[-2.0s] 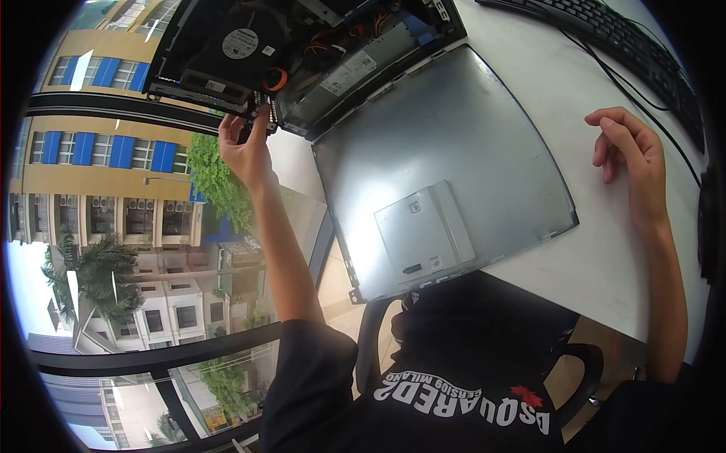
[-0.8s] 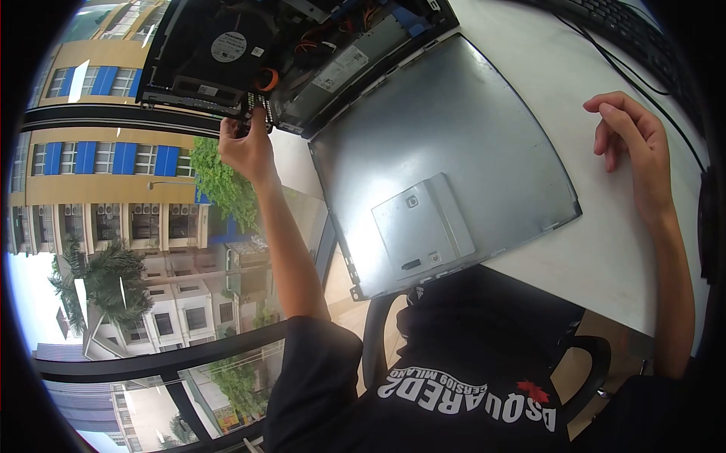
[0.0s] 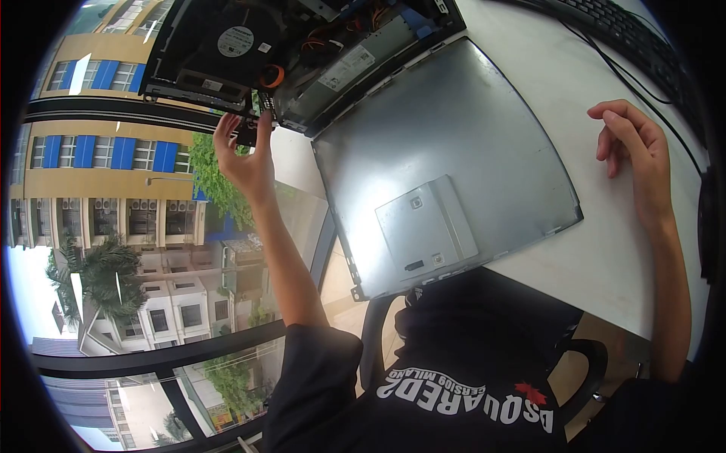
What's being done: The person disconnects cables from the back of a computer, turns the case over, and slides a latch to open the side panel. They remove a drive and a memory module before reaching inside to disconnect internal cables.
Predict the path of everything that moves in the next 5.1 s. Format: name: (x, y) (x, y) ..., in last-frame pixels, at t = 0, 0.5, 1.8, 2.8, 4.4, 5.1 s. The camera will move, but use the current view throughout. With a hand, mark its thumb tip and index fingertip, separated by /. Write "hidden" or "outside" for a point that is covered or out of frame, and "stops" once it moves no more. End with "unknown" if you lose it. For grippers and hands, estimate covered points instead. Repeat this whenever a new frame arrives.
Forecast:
left hand: (258, 110)/(243, 113) (275, 132)/(265, 128) (256, 124)/(251, 123) (251, 121)/(233, 124) (262, 120)/(247, 121) (261, 125)/(251, 121)

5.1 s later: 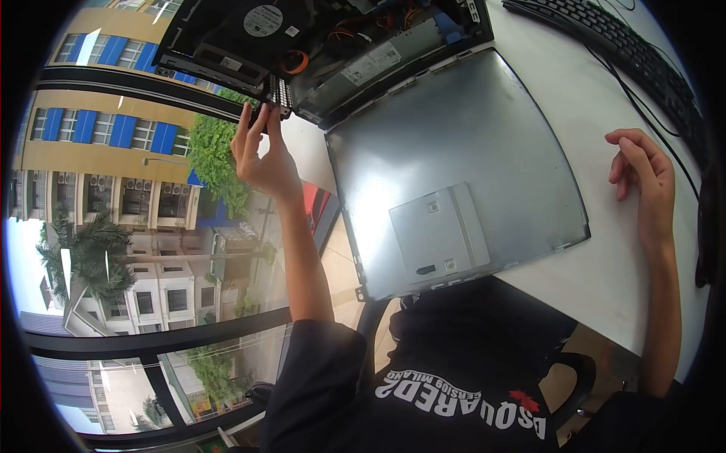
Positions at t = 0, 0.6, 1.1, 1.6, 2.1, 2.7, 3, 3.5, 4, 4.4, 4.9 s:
left hand: (276, 112)/(267, 106) (270, 111)/(243, 108) (274, 112)/(261, 102) (271, 113)/(265, 102) (273, 112)/(264, 101) (261, 133)/(256, 123) (278, 114)/(261, 103) (290, 100)/(262, 99) outside outside outside

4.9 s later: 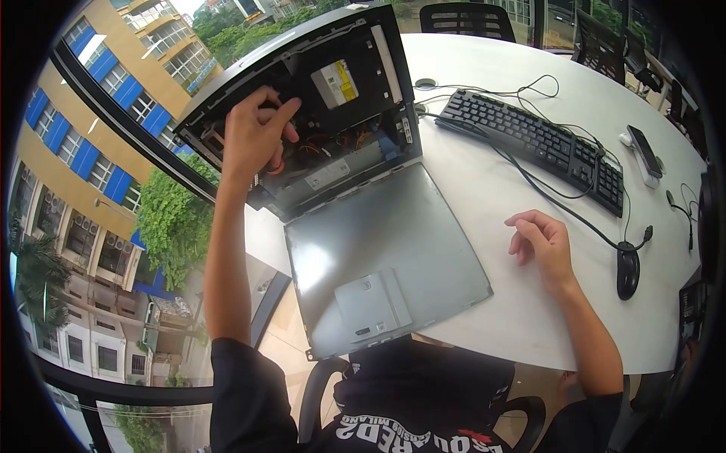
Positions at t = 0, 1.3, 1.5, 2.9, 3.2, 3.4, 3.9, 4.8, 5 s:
slim optical drive: (347, 83) (395, 212) stops
left hand: (298, 103)/(287, 113) (337, 234)/(344, 221) (327, 194)/(326, 173) (369, 127)/(356, 116) (366, 128)/(353, 117) (366, 129)/(352, 116) (369, 128)/(353, 114) (372, 127)/(357, 112) (371, 127)/(358, 110)

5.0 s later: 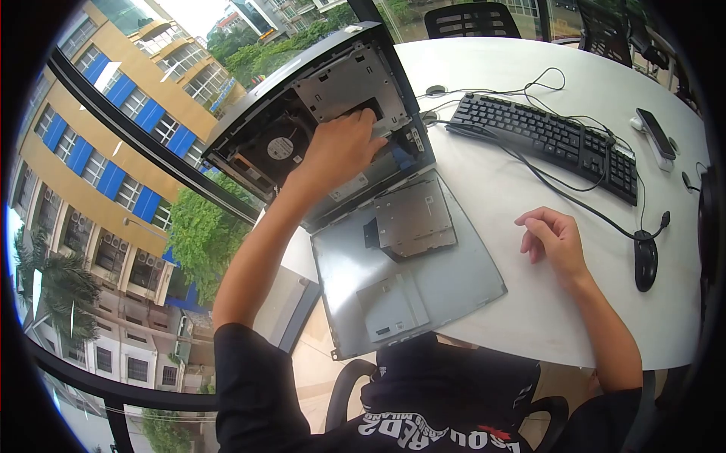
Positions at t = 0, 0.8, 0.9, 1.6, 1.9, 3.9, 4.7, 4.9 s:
left hand: (381, 141)/(368, 126) (268, 67)/(268, 70) (274, 72)/(274, 76) (278, 70)/(278, 82) (278, 70)/(277, 81) unknown
right hand: (529, 220)/(519, 227) (361, 123)/(365, 119) (357, 117)/(361, 113) (338, 100)/(345, 103) (336, 100)/(344, 103) unknown

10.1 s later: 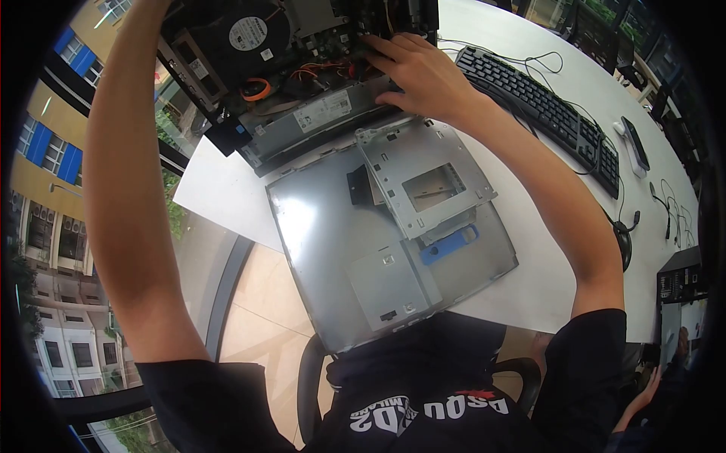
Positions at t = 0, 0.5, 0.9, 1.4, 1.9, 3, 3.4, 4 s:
memory module stick: hidden hidden hidden hidden hidden hidden (418, 38) (437, 166)

